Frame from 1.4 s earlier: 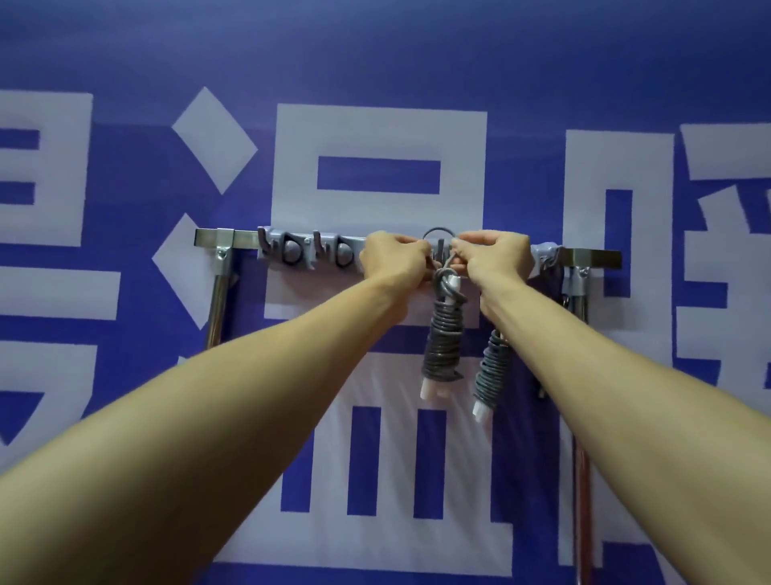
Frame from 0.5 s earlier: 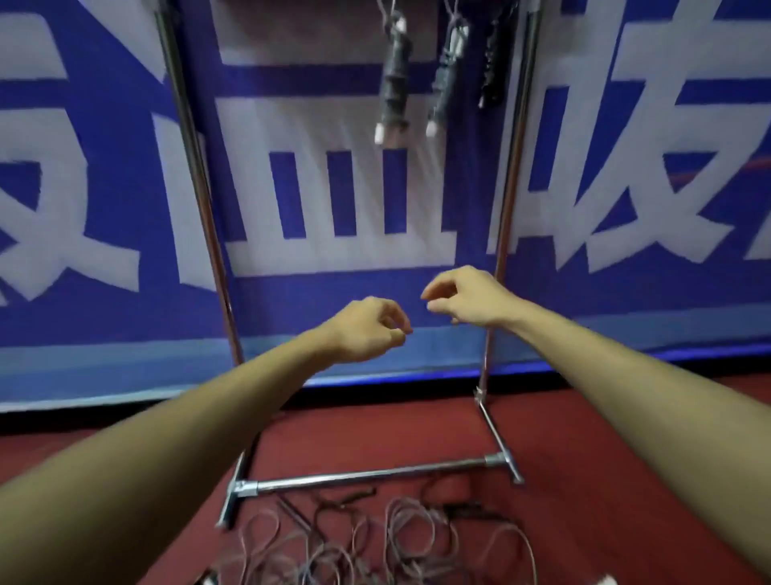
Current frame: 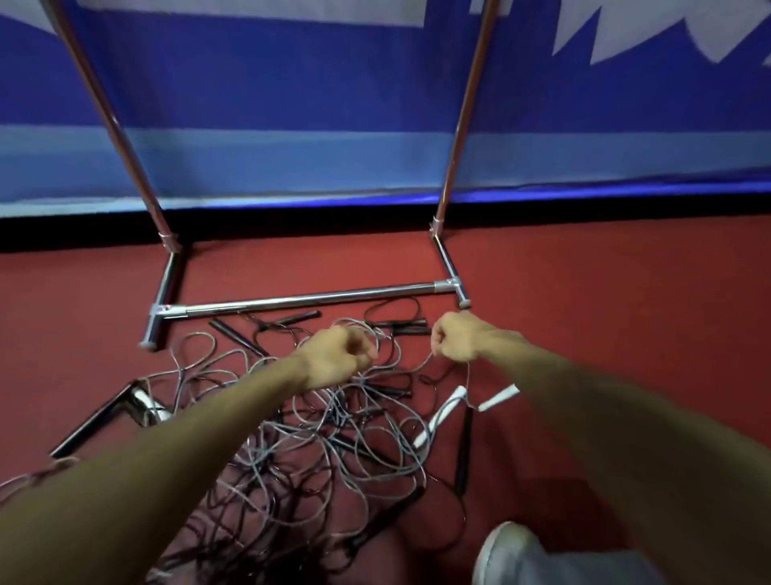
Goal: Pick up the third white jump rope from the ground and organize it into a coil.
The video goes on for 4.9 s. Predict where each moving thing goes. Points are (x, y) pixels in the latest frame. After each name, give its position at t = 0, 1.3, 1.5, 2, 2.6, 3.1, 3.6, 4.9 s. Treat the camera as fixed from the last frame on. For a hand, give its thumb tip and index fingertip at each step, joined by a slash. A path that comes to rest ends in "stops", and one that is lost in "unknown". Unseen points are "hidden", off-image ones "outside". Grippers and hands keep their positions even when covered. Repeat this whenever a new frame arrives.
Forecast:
gray jump rope with white handles: (438, 419) (327, 233) (225, 162) (130, 165) (222, 208) (35, 71) (206, 246) (172, 241)
left hand: (366, 361)/(372, 365) (303, 252)/(297, 217) (276, 197)/(269, 194) (154, 170)/(157, 180) (243, 241)/(248, 231) (102, 85)/(123, 94) (253, 275)/(270, 256) (231, 270)/(250, 235)
right hand: (440, 347)/(436, 356) (321, 184)/(320, 135) (191, 80)/(195, 8) (233, 160)/(238, 234) (235, 150)/(255, 208) (296, 286)/(292, 289) (277, 107)/(288, 82) (284, 72)/(263, 64)

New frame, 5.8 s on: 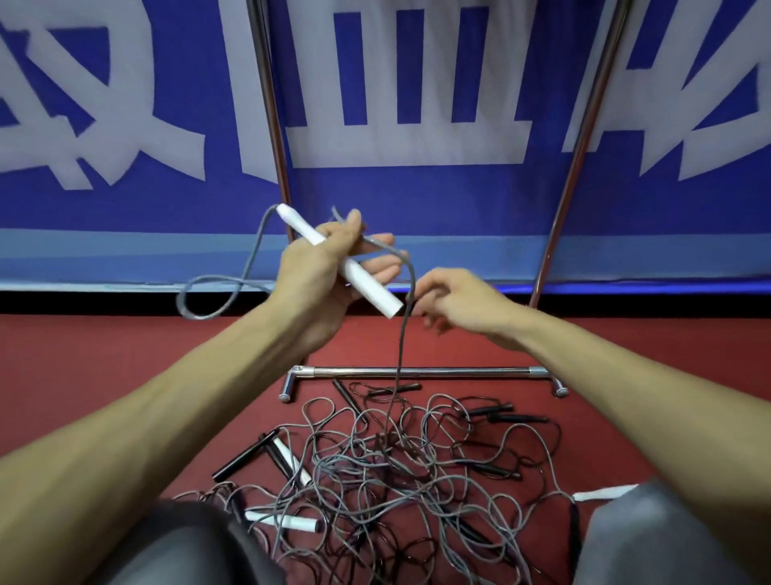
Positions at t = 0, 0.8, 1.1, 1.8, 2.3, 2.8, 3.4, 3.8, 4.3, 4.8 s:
gray jump rope with white handles: (341, 262) (403, 364) (377, 312) (328, 268) (373, 363) (371, 300) (332, 271) (358, 341) (367, 309) (348, 265)
left hand: (360, 214)/(363, 233) (414, 387)/(417, 386) (409, 308)/(412, 320) (334, 216)/(349, 220) (385, 392)/(406, 385) (391, 304)/(385, 316) (346, 217)/(353, 230) (378, 354)/(392, 351) (399, 290)/(405, 303) (365, 206)/(378, 210)
right hand: (426, 309)/(409, 302) (461, 229)/(453, 242) (499, 233)/(479, 254) (400, 326)/(401, 332) (443, 231)/(434, 228) (448, 267)/(444, 269) (383, 360)/(378, 365) (433, 238)/(419, 242) (474, 241)/(456, 259) (403, 368)/(395, 379)

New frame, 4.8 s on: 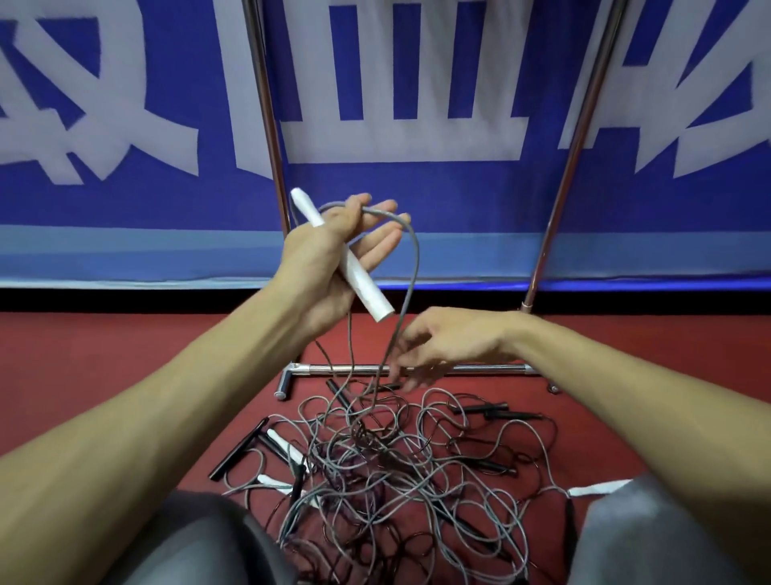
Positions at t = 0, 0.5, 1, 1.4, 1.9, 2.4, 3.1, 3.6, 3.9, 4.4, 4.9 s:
gray jump rope with white handles: (345, 259) (328, 275) (406, 353) (394, 319) (354, 266) (323, 268) (396, 345) (362, 306) (356, 315) (391, 321) (387, 308)
left hand: (361, 200)/(375, 203) (337, 227)/(352, 228) (424, 371)/(437, 358) (410, 333)/(402, 344) (386, 225)/(396, 240) (316, 199)/(347, 212) (428, 339)/(433, 350) (380, 251)/(389, 263) (350, 256)/(362, 264) (417, 347)/(378, 352) (395, 308)/(362, 311)
right hand: (400, 364)/(392, 375) (402, 305)/(400, 314) (497, 206)/(491, 214) (506, 204)/(490, 222) (413, 332)/(397, 314) (381, 293)/(378, 294) (506, 214)/(491, 237) (429, 346)/(398, 344) (412, 314)/(407, 319) (409, 297)/(433, 296) (398, 269)/(404, 319)

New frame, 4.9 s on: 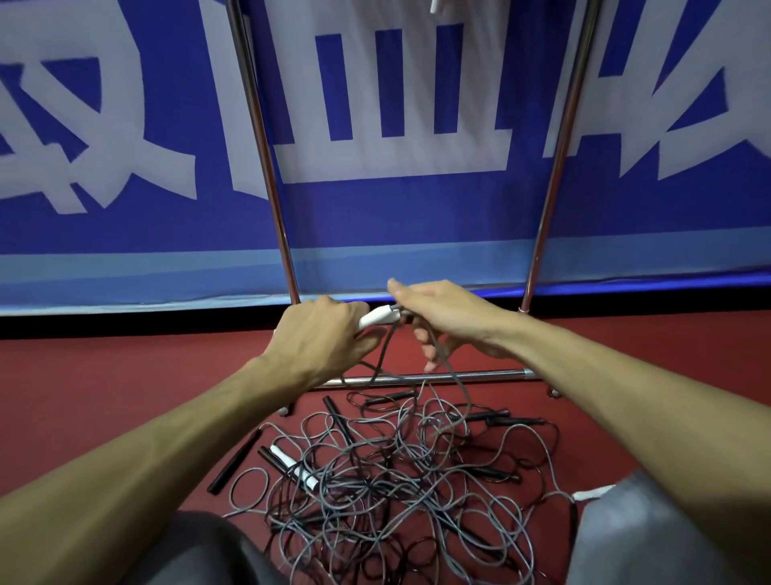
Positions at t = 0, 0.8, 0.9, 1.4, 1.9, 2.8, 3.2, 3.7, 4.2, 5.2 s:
gray jump rope with white handles: (377, 320) (397, 299) (398, 294) (382, 258) (355, 250) (314, 292) (419, 335) (363, 277) (384, 351) (436, 308)
left hand: (385, 320)/(353, 324) (386, 329)/(379, 311) (385, 325)/(377, 312) (384, 283)/(363, 308) (370, 259)/(358, 290) (324, 298)/(296, 323) (412, 325)/(376, 355) (319, 285)/(346, 280) (350, 330)/(343, 352) (400, 336)/(403, 333)
right hand: (385, 282)/(394, 329) (421, 268)/(430, 281) (438, 253)/(444, 268) (412, 250)/(408, 317) (392, 316)/(405, 318) (400, 329)/(400, 342) (441, 270)/(450, 276) (404, 350)/(421, 362) (390, 307)/(390, 320) (450, 260)/(459, 288)

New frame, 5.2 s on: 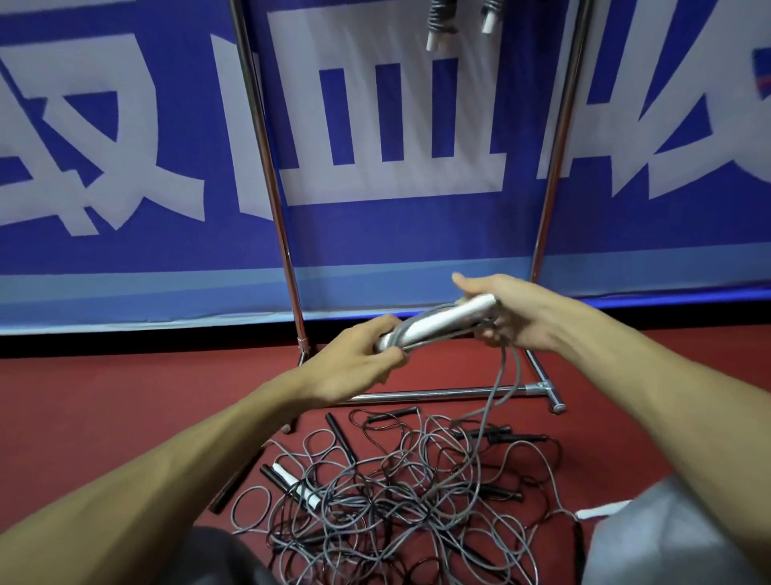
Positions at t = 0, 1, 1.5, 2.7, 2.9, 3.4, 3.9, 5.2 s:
gray jump rope with white handles: (434, 326) (405, 377) (446, 359) (415, 390) (427, 398) (401, 332) (360, 322) (358, 298)
left hand: (399, 353)/(402, 350) (390, 409)/(376, 389) (443, 410)/(416, 387) (382, 410)/(380, 398) (423, 428)/(394, 411) (386, 359)/(398, 357) (356, 336)/(356, 346) (355, 305)/(364, 285)
right hand: (447, 280)/(456, 307) (414, 344)/(395, 351) (430, 332)/(449, 343) (413, 352)/(411, 358) (421, 345)/(441, 334) (420, 345)/(425, 360) (421, 393)/(418, 386) (416, 383)/(426, 379)

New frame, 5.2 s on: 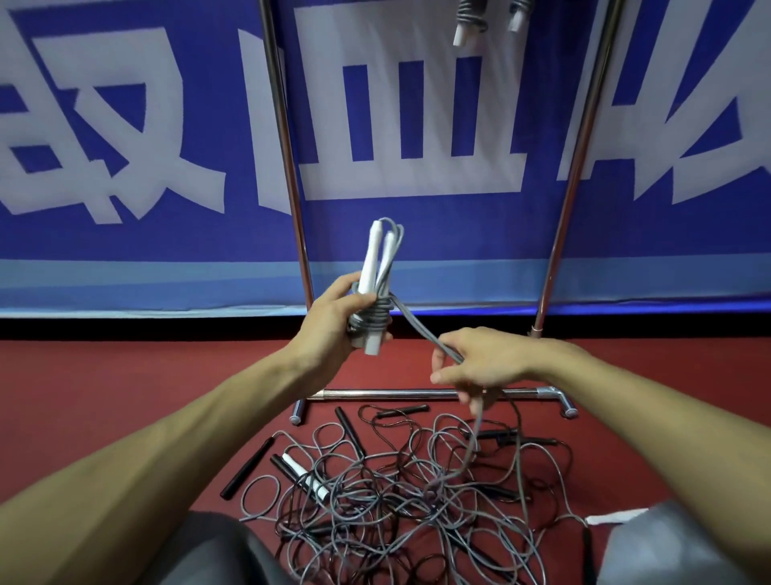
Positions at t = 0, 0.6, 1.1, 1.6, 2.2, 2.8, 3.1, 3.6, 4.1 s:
gray jump rope with white handles: (377, 292) (418, 375) (424, 333) (373, 307) (415, 366) (411, 345) (383, 329) (414, 377) (434, 386)
left hand: (374, 298)/(383, 279) (394, 391)/(399, 378) (426, 355)/(426, 350) (370, 302)/(374, 299) (406, 385)/(411, 365) (417, 331)/(423, 347) (386, 313)/(398, 294) (405, 385)/(400, 373) (458, 406)/(447, 394)
right hand: (432, 378)/(441, 374) (416, 331)/(411, 334) (453, 325)/(462, 343) (412, 376)/(431, 381) (409, 312)/(425, 321) (435, 322)/(449, 354) (424, 350)/(423, 364) (413, 365)/(411, 364) (429, 348)/(435, 345)

